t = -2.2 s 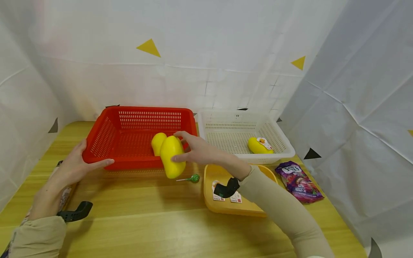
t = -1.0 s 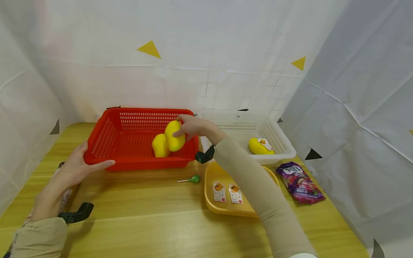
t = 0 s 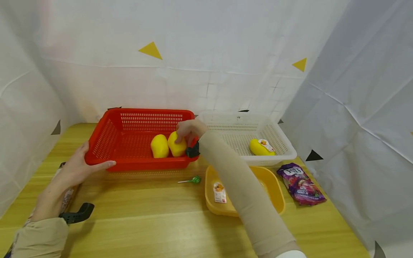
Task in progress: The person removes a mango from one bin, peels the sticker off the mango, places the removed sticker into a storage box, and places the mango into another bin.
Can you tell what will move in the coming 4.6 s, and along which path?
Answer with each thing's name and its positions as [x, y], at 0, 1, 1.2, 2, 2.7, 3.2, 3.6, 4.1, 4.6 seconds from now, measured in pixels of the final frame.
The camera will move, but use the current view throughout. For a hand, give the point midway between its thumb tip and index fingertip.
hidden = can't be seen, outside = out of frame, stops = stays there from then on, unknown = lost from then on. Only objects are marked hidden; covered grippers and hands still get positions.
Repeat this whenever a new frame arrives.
yellow mango: [177, 144] [169, 147] [167, 147] stops
yellow mango: [159, 146] [150, 147] [149, 147] stops
right hand: [179, 137] [172, 141] [171, 141] [169, 142] [172, 138] [169, 132] [171, 129] [181, 133] [198, 140]

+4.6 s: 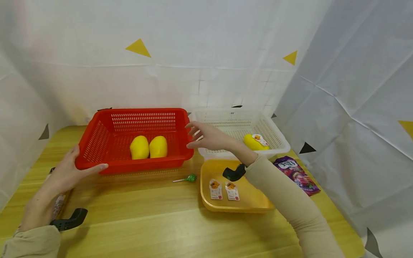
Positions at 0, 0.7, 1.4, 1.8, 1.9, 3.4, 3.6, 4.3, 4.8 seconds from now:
yellow mango: [256, 143] [256, 143] [256, 143] [256, 143] [256, 143] [254, 144] [254, 143] [252, 140] [250, 134]
white fruit label sticker: [260, 140] [260, 140] [260, 140] [260, 140] [260, 140] [258, 139] [258, 140] [256, 136] [254, 130]
right hand: [191, 138] [224, 135] [256, 130] [261, 135] [261, 135] [259, 143] [258, 144] [256, 140] [254, 133]

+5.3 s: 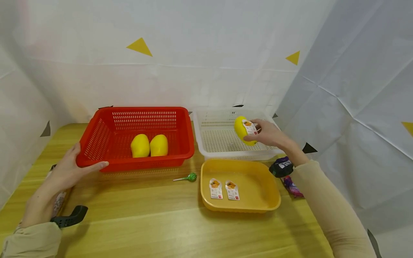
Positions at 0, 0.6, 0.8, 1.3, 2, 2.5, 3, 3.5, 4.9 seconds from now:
yellow mango: [245, 131] [237, 136] [233, 141] [219, 152] [201, 169] [189, 181] [179, 193] [176, 200] [177, 205]
white fruit label sticker: [250, 128] [241, 133] [237, 138] [223, 152] [205, 167] [192, 180] [181, 192] [178, 198] [177, 202]
left hand: [99, 150] [99, 152] [98, 152] [98, 152] [101, 151] [117, 148] [149, 165] [168, 193] [181, 201]
right hand: [250, 131] [241, 137] [237, 142] [222, 155] [203, 171] [192, 183] [182, 196] [178, 201] [180, 201]

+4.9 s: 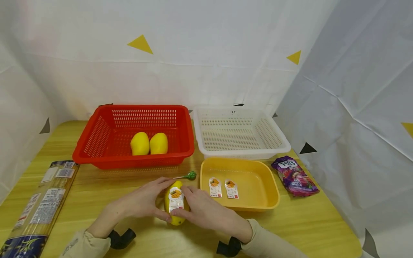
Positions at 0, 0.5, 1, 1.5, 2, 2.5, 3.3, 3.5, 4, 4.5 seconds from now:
white fruit label sticker: [176, 200] [178, 200] [179, 199] [179, 199] [179, 199] [179, 199] [177, 202] [177, 197] [189, 195] [201, 187]
right hand: [180, 200] [184, 187] [185, 188] [184, 189] [183, 189] [182, 189] [181, 194] [183, 190] [192, 186] [206, 182]

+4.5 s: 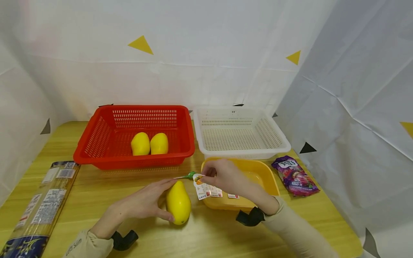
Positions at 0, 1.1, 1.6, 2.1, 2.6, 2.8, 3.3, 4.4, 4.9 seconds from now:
white fruit label sticker: [202, 187] [230, 173] [240, 175] [246, 180] [248, 186] stops
right hand: [206, 182] [235, 169] [244, 172] [250, 176] [251, 182] [252, 184] [251, 185] [252, 182] [252, 180]

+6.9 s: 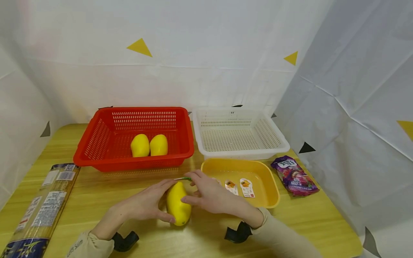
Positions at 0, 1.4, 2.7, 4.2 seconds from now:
yellow mango: [179, 204] [177, 204] [174, 206] [174, 170]
left hand: [182, 199] [153, 171] [99, 148] [97, 147]
right hand: [187, 188] [179, 199] [174, 204] [178, 165]

